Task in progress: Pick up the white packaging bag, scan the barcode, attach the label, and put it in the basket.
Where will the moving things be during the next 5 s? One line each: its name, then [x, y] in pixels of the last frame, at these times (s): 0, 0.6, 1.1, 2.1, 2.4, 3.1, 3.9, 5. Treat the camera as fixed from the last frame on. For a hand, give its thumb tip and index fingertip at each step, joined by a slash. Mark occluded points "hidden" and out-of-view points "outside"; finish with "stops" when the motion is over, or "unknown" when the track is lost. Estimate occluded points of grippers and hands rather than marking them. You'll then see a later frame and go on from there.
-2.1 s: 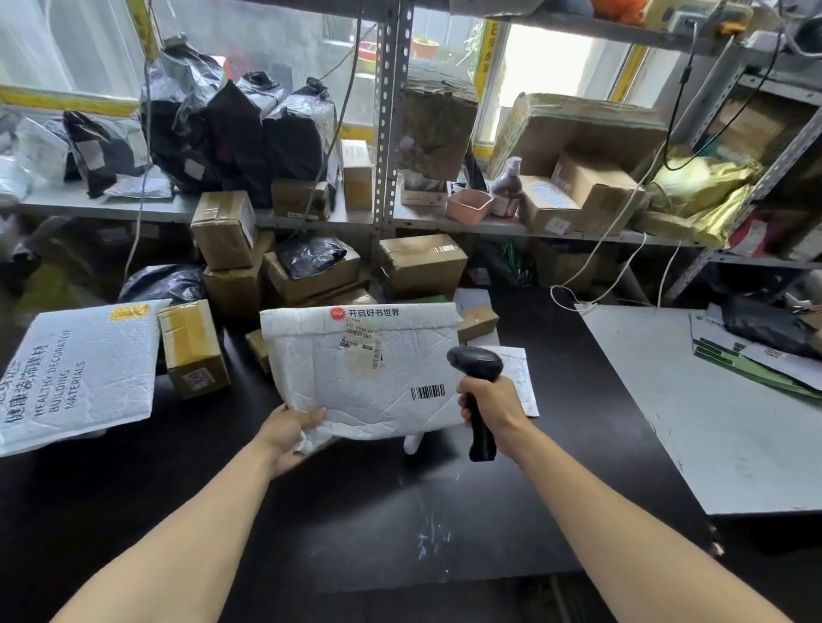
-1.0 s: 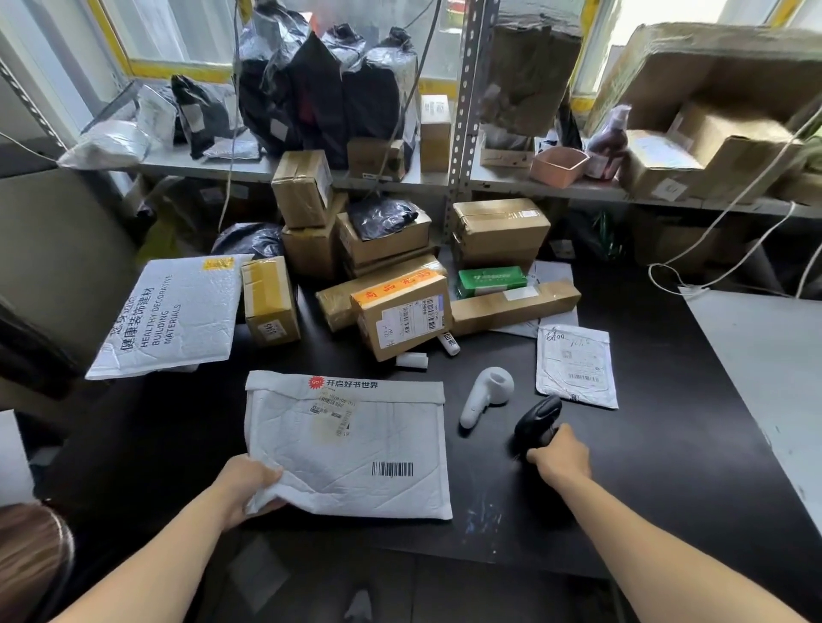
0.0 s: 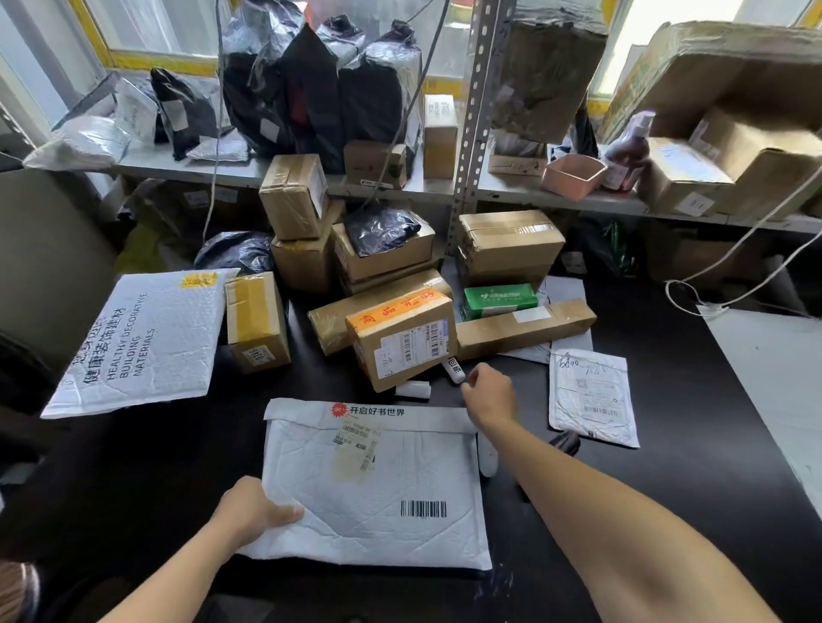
white label backing strip: [414, 389] [395, 396] [404, 407] [397, 465] [389, 464] [354, 426] [373, 424] [355, 434]
left hand: [304, 514]/[282, 508] [309, 511]/[291, 502] [365, 401]/[355, 402] [389, 424]/[411, 436] [366, 424]/[391, 424] [318, 416]/[329, 393] [364, 414]/[363, 407] [348, 397]/[349, 399]
right hand: [467, 379]/[473, 380] [398, 396]/[401, 393] [409, 406]/[410, 411] [402, 487]/[400, 465] [402, 510]/[403, 494] [379, 454]/[382, 462] [365, 408]/[359, 422] [355, 409]/[347, 409]

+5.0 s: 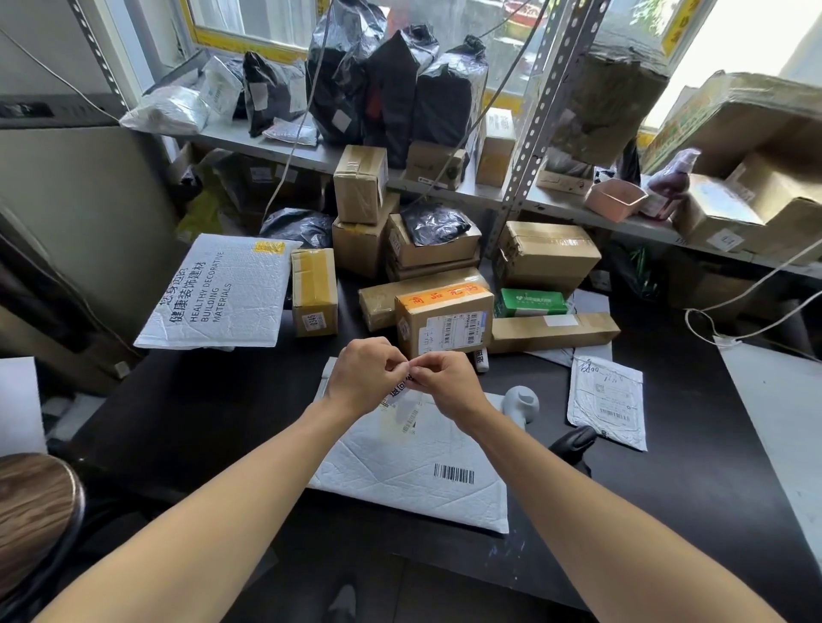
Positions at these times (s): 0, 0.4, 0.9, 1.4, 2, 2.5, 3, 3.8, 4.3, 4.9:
white padded mailer bag: [414, 450] [414, 450] [414, 450] [414, 450] [414, 450] [414, 450] [396, 443] [398, 466] outside outside
white label backing strip: [405, 396] [415, 372] [441, 396] [466, 419] stops
small white printed sticker: hidden [393, 360] [396, 373] [389, 409] [385, 430] [383, 428] [379, 430] [367, 469] outside outside
left hand: [407, 361]/[407, 363] [378, 351]/[386, 358] [381, 370]/[389, 374] [376, 396]/[372, 390] [377, 415]/[375, 418] [371, 421]/[319, 374] [340, 421]/[356, 407] [325, 459]/[335, 440] outside outside
right hand: [410, 372]/[403, 372] [430, 380]/[424, 380] [414, 371]/[406, 398] [395, 409]/[397, 421] [393, 429]/[403, 439] [385, 424]/[411, 430] [429, 418]/[435, 415] [483, 484]/[489, 472] outside outside

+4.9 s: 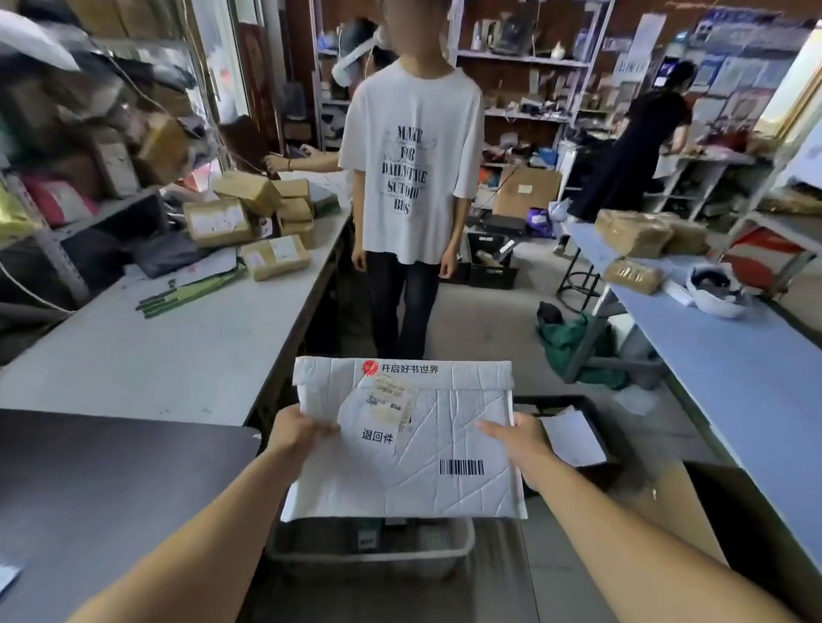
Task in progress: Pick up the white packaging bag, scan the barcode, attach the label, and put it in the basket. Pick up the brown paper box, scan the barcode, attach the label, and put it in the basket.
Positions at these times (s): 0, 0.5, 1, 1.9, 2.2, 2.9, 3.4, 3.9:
white padded mailer bag: [405, 439] [408, 449] [387, 502] [397, 505] [390, 509] [390, 509] hidden hidden
small white printed sticker: [378, 437] [392, 442] [375, 501] [387, 507] [396, 472] hidden hidden hidden
left hand: [339, 430]/[333, 418] [364, 435]/[359, 431] [350, 500]/[340, 497] [372, 498]/[365, 480] [394, 455]/[387, 433] [191, 504]/[131, 476] unknown
right hand: [467, 421]/[479, 422] [455, 429]/[461, 430] [425, 488]/[432, 491] [421, 493]/[426, 485] [414, 455]/[417, 438] [252, 440]/[248, 407] outside outside

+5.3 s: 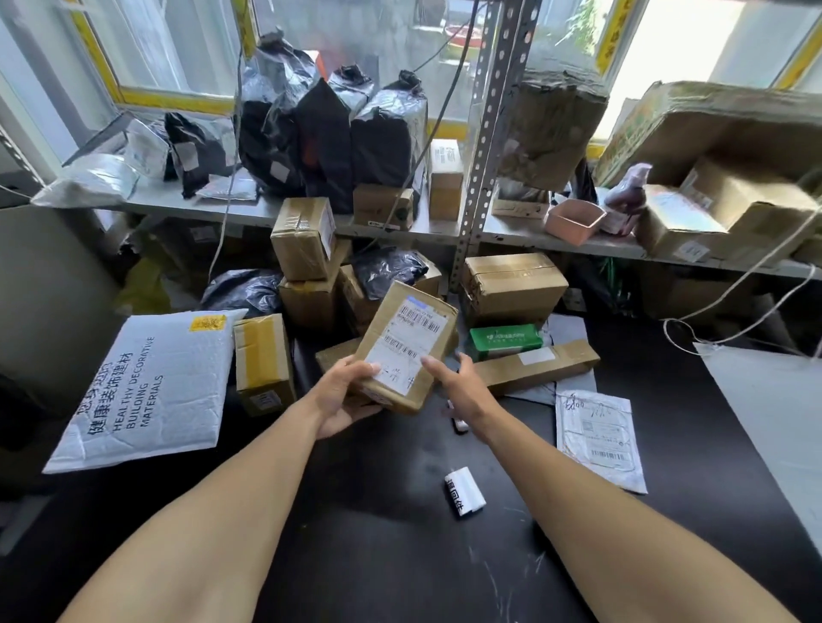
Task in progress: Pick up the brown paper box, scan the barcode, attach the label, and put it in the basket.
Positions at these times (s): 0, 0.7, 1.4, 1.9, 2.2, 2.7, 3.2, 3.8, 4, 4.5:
black barcode scanner: hidden hidden [575, 531] [579, 452] [566, 490] [559, 495] [558, 483] [553, 478] [545, 478] [547, 485]
brown box with orange tape: [405, 344] [449, 443] [459, 457] [448, 406] [446, 396] [448, 399] [450, 398] [413, 428] [392, 446] [387, 450]
left hand: [384, 373]/[387, 360] [448, 471]/[433, 443] [462, 487]/[436, 448] [451, 435]/[417, 403] [452, 425]/[411, 395] [454, 426]/[414, 395] [455, 426]/[415, 394] [417, 457]/[399, 426] [388, 465]/[394, 451] [380, 460]/[389, 452]
right hand: [415, 360]/[449, 353] [510, 494]/[542, 461] [563, 553]/[580, 532] [538, 439]/[546, 437] [521, 458]/[528, 456] [517, 461]/[528, 464] [517, 452]/[532, 457] [522, 474]/[529, 471] [534, 497]/[546, 479] [545, 501]/[565, 487]

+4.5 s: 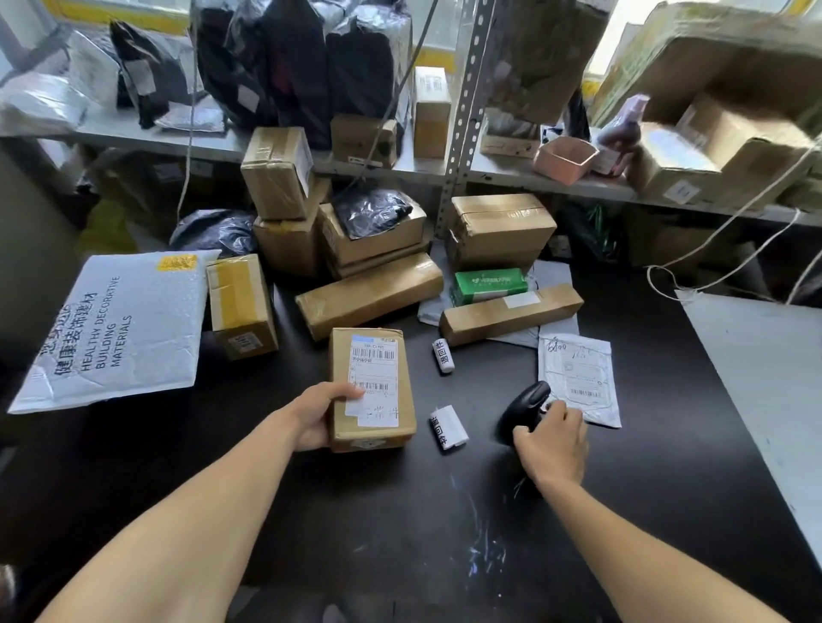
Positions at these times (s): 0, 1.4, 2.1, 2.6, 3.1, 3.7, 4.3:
white label backing strip: [448, 428] [393, 356] [393, 354] [381, 352] [436, 371] [457, 395] [457, 395]
small white printed sticker: hidden hidden hidden hidden [373, 309] [389, 341] [367, 379]
left hand: [364, 397]/[372, 391] [381, 348]/[379, 339] [404, 335]/[407, 323] [391, 318]/[394, 322] [353, 307]/[360, 308] [379, 346]/[383, 331] [365, 372]/[360, 364]
right hand: [525, 434]/[545, 421] [398, 342]/[406, 358] [403, 336]/[395, 339] [395, 326]/[384, 330] [458, 359]/[447, 360] [398, 338]/[400, 338] [386, 380]/[387, 383]

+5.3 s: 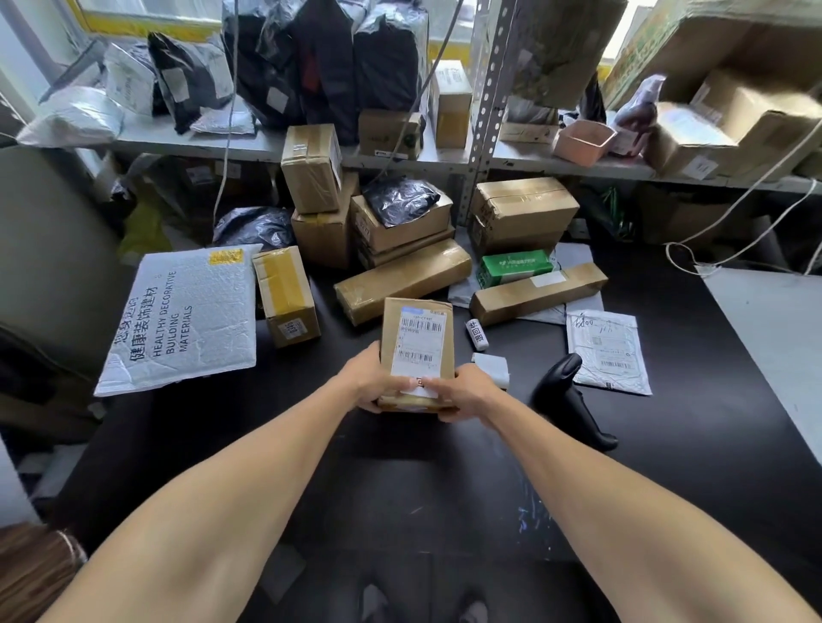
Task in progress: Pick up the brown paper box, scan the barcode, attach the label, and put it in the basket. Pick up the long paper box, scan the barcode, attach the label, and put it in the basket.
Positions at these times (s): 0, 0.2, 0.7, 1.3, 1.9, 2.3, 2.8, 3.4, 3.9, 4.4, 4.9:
brown box with orange tape: [416, 353] [452, 334] outside outside outside outside outside hidden hidden hidden hidden
small white printed sticker: [417, 383] [452, 370] outside outside outside outside outside hidden hidden hidden hidden
left hand: [417, 386]/[399, 353] [452, 370]/[428, 323] outside outside outside outside outside [803, 565]/[752, 469] [514, 450]/[479, 383] [496, 345]/[470, 302] [433, 294]/[411, 258]
right hand: [421, 381]/[434, 385] [456, 368]/[470, 371] outside outside outside outside outside outside [624, 464]/[627, 428] [556, 348]/[562, 332] [497, 305]/[502, 292]

